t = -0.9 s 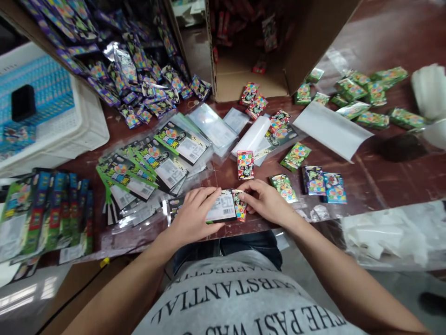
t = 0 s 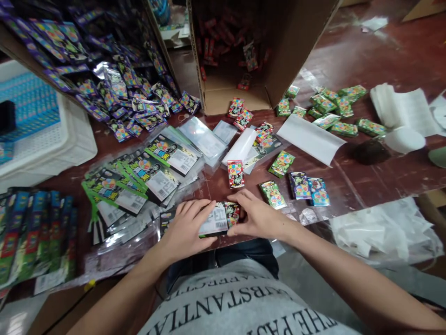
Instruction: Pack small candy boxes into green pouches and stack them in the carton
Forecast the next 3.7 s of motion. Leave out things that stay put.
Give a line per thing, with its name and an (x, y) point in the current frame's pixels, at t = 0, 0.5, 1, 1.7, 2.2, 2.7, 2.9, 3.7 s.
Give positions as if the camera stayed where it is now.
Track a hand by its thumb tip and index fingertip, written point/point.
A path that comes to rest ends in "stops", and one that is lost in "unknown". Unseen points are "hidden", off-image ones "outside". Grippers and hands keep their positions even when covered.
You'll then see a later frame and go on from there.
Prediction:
green printed pouch: (195, 221) (193, 221) (202, 221) (206, 223) (207, 224) (218, 223) (223, 223) (222, 231)
red candy box: (232, 214) (237, 222) (235, 215) hidden hidden hidden hidden hidden
green candy box: (272, 195) (272, 195) (272, 195) (248, 212) (243, 220) hidden hidden hidden
left hand: (211, 233)/(218, 204) (210, 235)/(214, 204) (220, 234)/(221, 204) (223, 240)/(223, 203) (224, 237)/(226, 202) (220, 203)/(219, 184) (217, 199)/(213, 180) (216, 195)/(218, 196)
right hand: (232, 225)/(228, 202) (244, 238)/(229, 202) (245, 237)/(233, 192) (259, 231)/(247, 193) (250, 234)/(237, 199) (240, 205)/(232, 191) (235, 191)/(227, 181) (234, 198)/(231, 196)

